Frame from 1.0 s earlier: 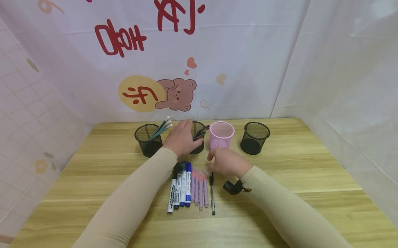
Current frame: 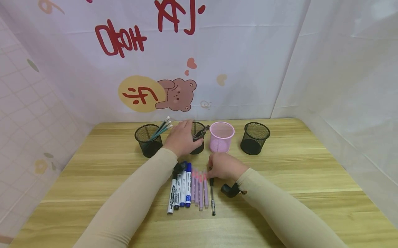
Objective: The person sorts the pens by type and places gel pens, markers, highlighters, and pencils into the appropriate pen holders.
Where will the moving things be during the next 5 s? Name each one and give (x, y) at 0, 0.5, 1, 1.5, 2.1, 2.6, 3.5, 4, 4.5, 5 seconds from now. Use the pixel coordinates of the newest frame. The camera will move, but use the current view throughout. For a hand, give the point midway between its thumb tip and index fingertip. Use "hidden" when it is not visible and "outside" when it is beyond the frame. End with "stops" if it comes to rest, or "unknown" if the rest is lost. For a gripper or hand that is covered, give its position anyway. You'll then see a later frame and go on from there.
black gel pen: (212, 192) (216, 192) (217, 192) (217, 192) (217, 192) (218, 191) (213, 174) (210, 163) (210, 150) (213, 139)
right hand: (209, 175) (211, 176) (211, 177) (211, 177) (211, 177) (211, 176) (209, 157) (210, 146) (215, 133) (223, 125)

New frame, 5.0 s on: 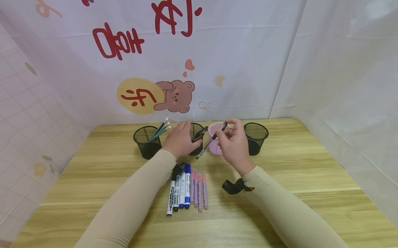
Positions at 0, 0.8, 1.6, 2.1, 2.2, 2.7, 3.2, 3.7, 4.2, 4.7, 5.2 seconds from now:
black gel pen: (211, 140) (218, 127) (217, 125) (214, 128) (213, 129) (211, 130) (208, 131) (205, 132) (202, 134) (200, 134) (199, 135)
right hand: (221, 126) (232, 119) (231, 119) (229, 122) (229, 122) (226, 124) (223, 125) (220, 126) (218, 127) (215, 128) (212, 128)

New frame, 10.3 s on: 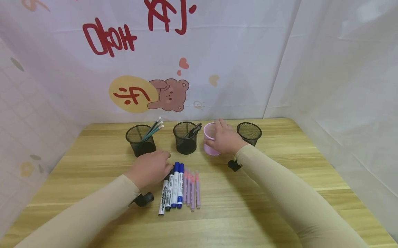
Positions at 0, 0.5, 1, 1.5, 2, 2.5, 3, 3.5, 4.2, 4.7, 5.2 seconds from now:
white marker with black cap: (164, 193) (164, 193) (163, 191) (158, 191) (162, 181) (175, 157) (184, 138) (190, 126) (198, 128) (204, 131) (208, 134)
left hand: (170, 163) (167, 173) (166, 174) (165, 174) (166, 161) (172, 141) (172, 125) (176, 120) (187, 121) (193, 124) (197, 127)

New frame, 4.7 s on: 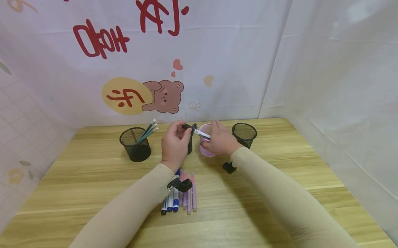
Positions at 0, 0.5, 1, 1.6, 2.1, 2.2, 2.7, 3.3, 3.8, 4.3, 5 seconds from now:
white marker with black cap and end: (165, 200) (165, 200) (165, 200) (165, 200) (165, 200) (165, 200) (165, 190) (165, 189) (164, 189) (163, 185) (167, 176)
left hand: (188, 126) (192, 129) (191, 131) (173, 159) (168, 172) (168, 173) (168, 175) (167, 174) (166, 175) (165, 171) (166, 160)

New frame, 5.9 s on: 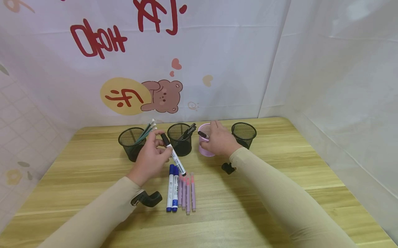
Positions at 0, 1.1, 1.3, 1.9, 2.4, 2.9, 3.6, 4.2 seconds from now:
white marker with black cap and end: (173, 154) (176, 133) (178, 131) (184, 129) (188, 129) (192, 130) (203, 134) (203, 134)
left hand: (168, 140) (163, 125) (166, 125) (173, 124) (178, 124) (182, 125) (185, 127) (186, 134)

